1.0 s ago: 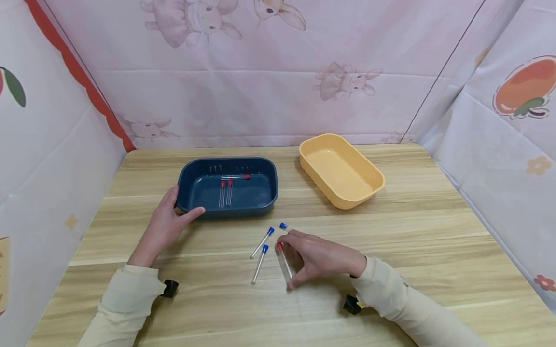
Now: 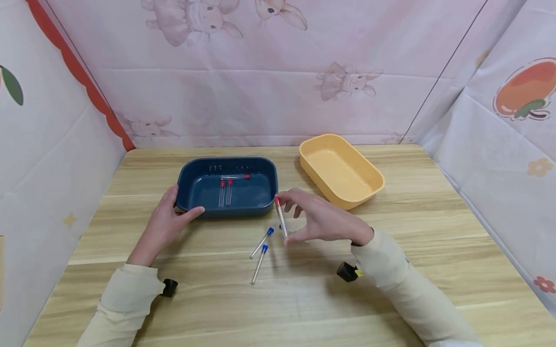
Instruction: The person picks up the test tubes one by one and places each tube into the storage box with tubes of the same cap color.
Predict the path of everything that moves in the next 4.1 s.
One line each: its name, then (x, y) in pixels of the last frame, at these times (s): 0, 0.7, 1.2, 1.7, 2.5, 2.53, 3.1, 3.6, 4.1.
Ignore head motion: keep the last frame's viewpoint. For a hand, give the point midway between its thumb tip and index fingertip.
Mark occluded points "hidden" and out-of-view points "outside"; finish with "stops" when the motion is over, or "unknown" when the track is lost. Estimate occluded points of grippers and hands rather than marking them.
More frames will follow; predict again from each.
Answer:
red-capped test tube: (281, 219) (263, 186) (252, 175) (244, 178) (237, 188) (237, 188) (236, 187) (234, 191) (233, 191)
right hand: (276, 221) (258, 189) (246, 176) (237, 180) (231, 187) stops

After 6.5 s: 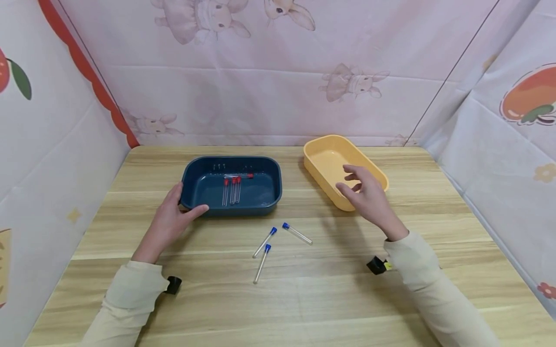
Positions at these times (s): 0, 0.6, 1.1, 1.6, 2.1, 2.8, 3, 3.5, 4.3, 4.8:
yellow storage box: (346, 173) (346, 173) (346, 173) (346, 173) (346, 173) (345, 176) (345, 176) (345, 180) (349, 184) (352, 186)
right hand: (336, 177) (365, 178) (378, 184) (378, 189) (367, 190) (373, 191) (376, 190) (383, 190) (390, 188) (391, 184)

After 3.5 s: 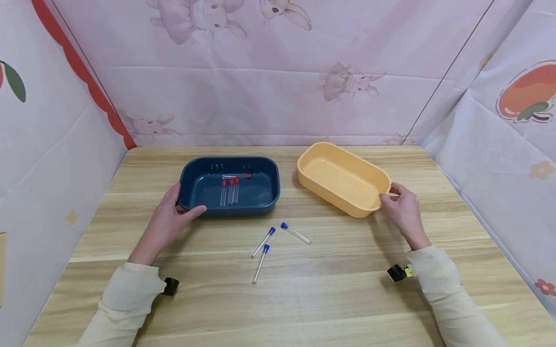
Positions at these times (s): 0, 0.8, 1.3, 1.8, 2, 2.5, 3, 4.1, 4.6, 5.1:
right hand: (381, 189) (388, 186) (389, 183) (388, 179) (388, 178) (387, 175) (387, 177) (385, 191) stops

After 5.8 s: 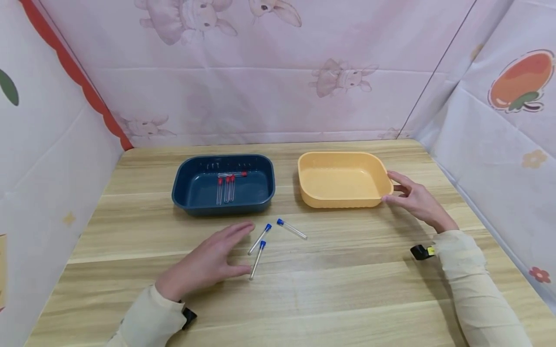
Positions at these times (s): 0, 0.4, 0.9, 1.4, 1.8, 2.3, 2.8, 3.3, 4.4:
blue-capped test tube: (257, 260) (257, 260) (257, 260) (257, 260) (257, 260) (257, 261) (261, 261) (268, 247) (303, 206)
left hand: (250, 246) (257, 252) (258, 259) (258, 260) (258, 260) (257, 262) (261, 262) (269, 247) (305, 206)

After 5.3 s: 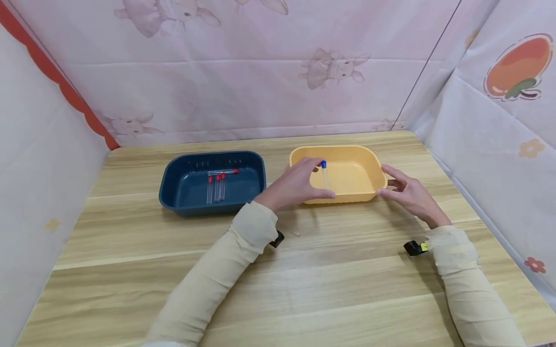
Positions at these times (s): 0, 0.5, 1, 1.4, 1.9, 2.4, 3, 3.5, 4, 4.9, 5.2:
blue-capped test tube: (326, 176) (336, 168) (344, 169) (347, 171) (347, 175) (344, 180) stops
left hand: (326, 177) (336, 171) (345, 171) (347, 173) (346, 181) (343, 183) (343, 175) (339, 160) (317, 172) (259, 214) (254, 222)

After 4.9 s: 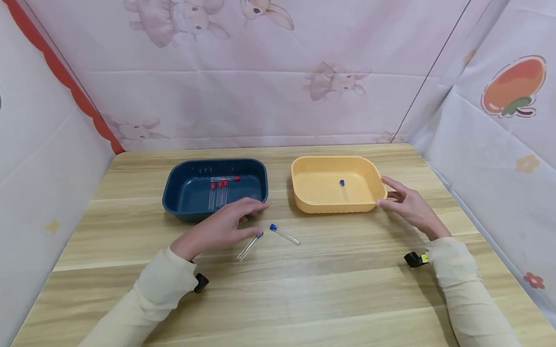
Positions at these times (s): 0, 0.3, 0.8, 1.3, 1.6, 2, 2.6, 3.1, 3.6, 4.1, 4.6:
left hand: (262, 218) (256, 226) (251, 237) (251, 241) (252, 242) (255, 242) (250, 249) (250, 248) (251, 247) (251, 247) (255, 250)

